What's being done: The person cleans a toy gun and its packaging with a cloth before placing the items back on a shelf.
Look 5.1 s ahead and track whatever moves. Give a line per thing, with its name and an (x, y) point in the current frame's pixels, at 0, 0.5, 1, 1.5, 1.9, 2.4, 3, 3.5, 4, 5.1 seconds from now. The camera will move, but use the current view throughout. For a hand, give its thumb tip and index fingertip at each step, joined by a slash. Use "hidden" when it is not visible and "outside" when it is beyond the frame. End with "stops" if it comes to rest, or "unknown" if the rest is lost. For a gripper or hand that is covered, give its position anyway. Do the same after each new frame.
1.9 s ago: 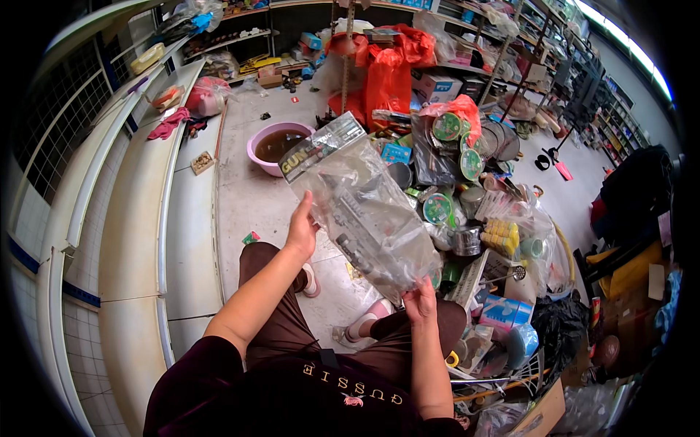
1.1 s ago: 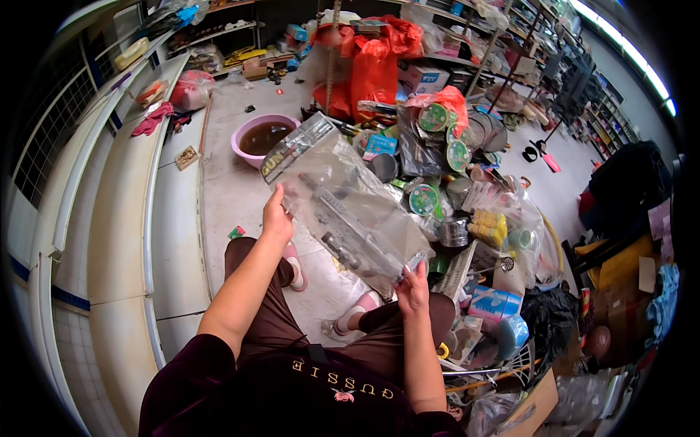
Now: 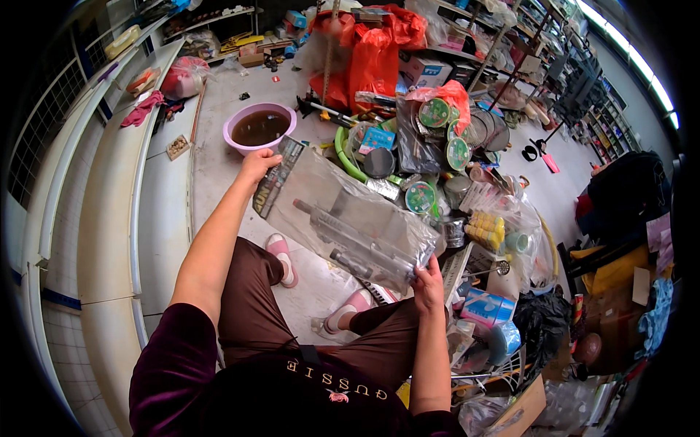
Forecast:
silver toy gun: (359, 240) (384, 240) (415, 236) (400, 211) (354, 202) (327, 199) (317, 212) (343, 229) (349, 235) (414, 248)
clear plastic packaging bag with printed header: (341, 216) (327, 196) (284, 166) (280, 227) stops
left hand: (281, 157)/(277, 162) (248, 154)/(247, 157) (196, 170)/(197, 175) (196, 172)/(186, 166) (337, 233)/(342, 207) (339, 233)/(335, 206) (329, 251)/(348, 237) (335, 272)/(350, 248) (339, 286)/(356, 264) (312, 235)/(320, 228)
right hand: (417, 266)/(426, 249) (439, 258)/(443, 242) (458, 268)/(460, 259) (436, 253)/(433, 248) (410, 245)/(395, 239) (381, 246)/(365, 241) (358, 279)/(357, 261) (362, 276)/(371, 239) (361, 281)/(369, 252) (415, 292)/(405, 262)

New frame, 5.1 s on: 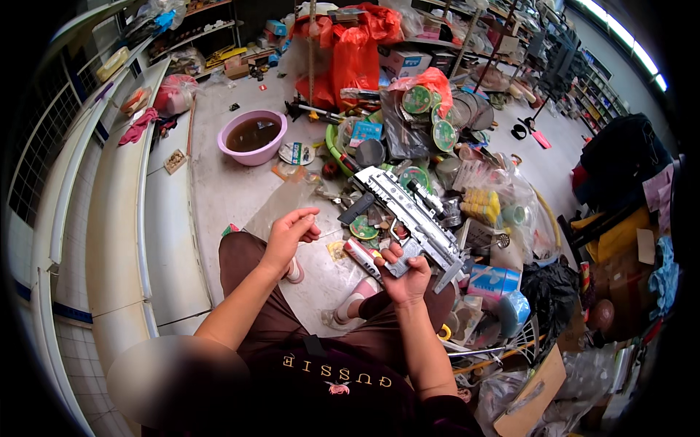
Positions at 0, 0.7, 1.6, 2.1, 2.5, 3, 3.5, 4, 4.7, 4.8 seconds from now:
silver toy gun: (407, 219) (388, 234) (377, 234) (379, 233) (375, 235) (379, 234) (379, 234) (381, 234) (378, 236) (376, 234)
left hand: (310, 217)/(317, 211) (340, 233)/(344, 231) (326, 232)/(329, 236) (332, 231)/(334, 234) (324, 226)/(331, 235) (336, 238)/(333, 227) (339, 240)/(335, 233) (341, 248)/(336, 232) (336, 254)/(331, 231) (327, 244)/(320, 222)
right hand: (414, 261)/(401, 233) (393, 270)/(390, 275) (380, 265)/(371, 257) (383, 267)/(374, 255) (389, 263)/(376, 252) (382, 264)/(374, 256) (382, 266)/(376, 257) (380, 272)/(373, 267) (371, 276)/(366, 263) (366, 273)/(362, 259)

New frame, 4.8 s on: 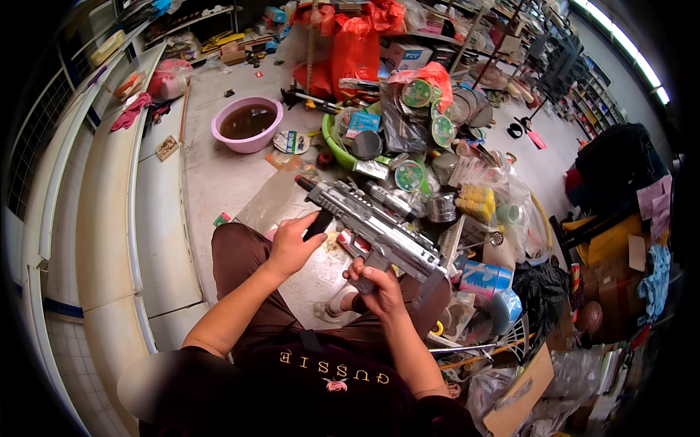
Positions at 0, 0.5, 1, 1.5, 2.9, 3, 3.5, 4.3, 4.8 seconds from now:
silver toy gun: (375, 229) (367, 233) (372, 239) (364, 234) (334, 241) (338, 247) (396, 235) (372, 223) (377, 224)
left hand: (325, 238)/(318, 215) (320, 241)/(312, 219) (331, 255)/(327, 232) (316, 237)/(310, 216) (317, 251)/(322, 247) (325, 251)/(329, 250) (337, 249)/(342, 250) (289, 233)/(282, 228) (278, 214)/(275, 211)
right hand: (365, 269)/(361, 254) (352, 271)/(351, 255) (360, 278)/(354, 257) (359, 274)/(349, 252) (355, 276)/(353, 243) (357, 278)/(357, 247) (384, 258)/(387, 249) (366, 242)/(368, 238) (372, 237)/(374, 236)

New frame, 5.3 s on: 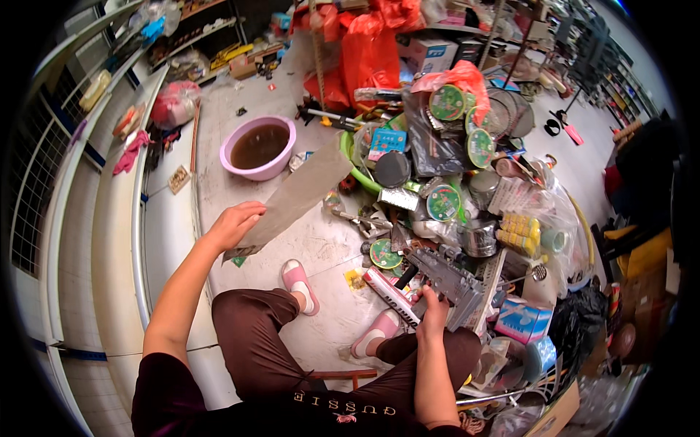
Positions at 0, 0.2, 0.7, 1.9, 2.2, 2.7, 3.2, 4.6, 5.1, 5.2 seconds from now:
silver toy gun: (446, 282) (452, 282) (446, 309) (443, 277) (438, 278) (428, 274) (450, 322) (432, 322) (422, 315) (422, 316)
clear plastic packaging bag with printed header: (293, 199) (324, 199) (324, 282) (356, 309) (367, 324) (369, 319) (358, 305) (358, 320) (344, 324) (344, 324)
left hand: (255, 220)/(262, 209) (252, 242)/(264, 221) (269, 290)/(285, 275) (376, 314)/(365, 312) (363, 301)/(355, 303) (355, 304)/(348, 304) (374, 303)/(372, 309) (391, 308)/(384, 313) (391, 336)/(382, 334) (391, 337)/(383, 335)
right hand: (426, 288)/(428, 284) (436, 285)/(434, 284) (431, 309)/(422, 309) (409, 307)/(423, 280) (405, 305)/(409, 285) (400, 299)/(399, 292) (437, 367)/(434, 336) (418, 341)/(414, 344) (413, 333)/(419, 327) (412, 333)/(418, 327)

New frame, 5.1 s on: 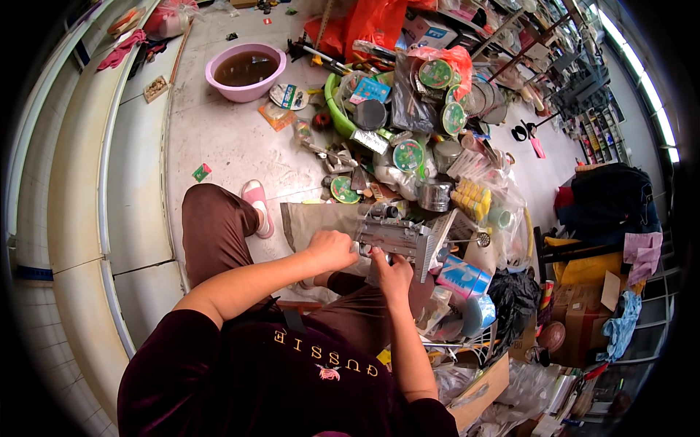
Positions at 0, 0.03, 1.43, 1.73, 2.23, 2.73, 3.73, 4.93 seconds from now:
silver toy gun: (385, 236) (385, 237) (355, 241) (356, 242) (365, 236) (349, 242) (330, 246) (352, 222)
clear plastic packaging bag with printed header: (317, 226) (317, 227) (325, 272) (316, 274) (288, 255) (302, 230) (283, 231) (314, 176)
left hand: (352, 254)/(342, 252) (352, 255)/(343, 253) (342, 250)/(334, 251) (340, 257)/(331, 257) (349, 243)/(334, 241) (324, 247)/(312, 260) (303, 253)/(297, 255) (310, 225)/(313, 226)
right hand: (376, 251)/(380, 249) (375, 250)/(379, 249) (357, 259)/(359, 258) (364, 251)/(357, 255) (360, 241)/(364, 238) (336, 251)/(348, 245) (348, 264)/(342, 269) (365, 262)/(362, 254)

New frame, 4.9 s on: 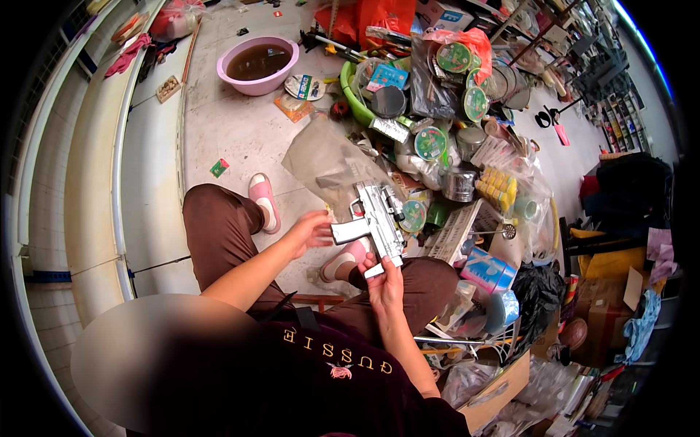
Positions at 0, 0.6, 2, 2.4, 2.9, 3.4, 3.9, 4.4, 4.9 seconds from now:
silver toy gun: (372, 215) (360, 216) (350, 222) (344, 223) (332, 223) (330, 239) (332, 254) (346, 257) (345, 263)
clear plastic packaging bag with printed header: (331, 167) (317, 168) (308, 167) (304, 172) (316, 173) (327, 167) (345, 189) (354, 200) (341, 216)
left hand: (328, 219)/(331, 219) (335, 212)/(339, 219) (312, 221)/(303, 223) (302, 219)/(301, 225) (287, 215)/(280, 221) (281, 234)/(270, 235) (275, 252)/(266, 248) (290, 260)/(288, 238) (286, 255)/(287, 256)
right hand: (385, 257)/(382, 249) (373, 258)/(372, 250) (363, 256)/(358, 251) (355, 257)/(350, 252) (320, 269)/(318, 259) (366, 236)/(360, 240) (370, 279)/(374, 277) (385, 284)/(389, 282) (381, 292)/(383, 291)

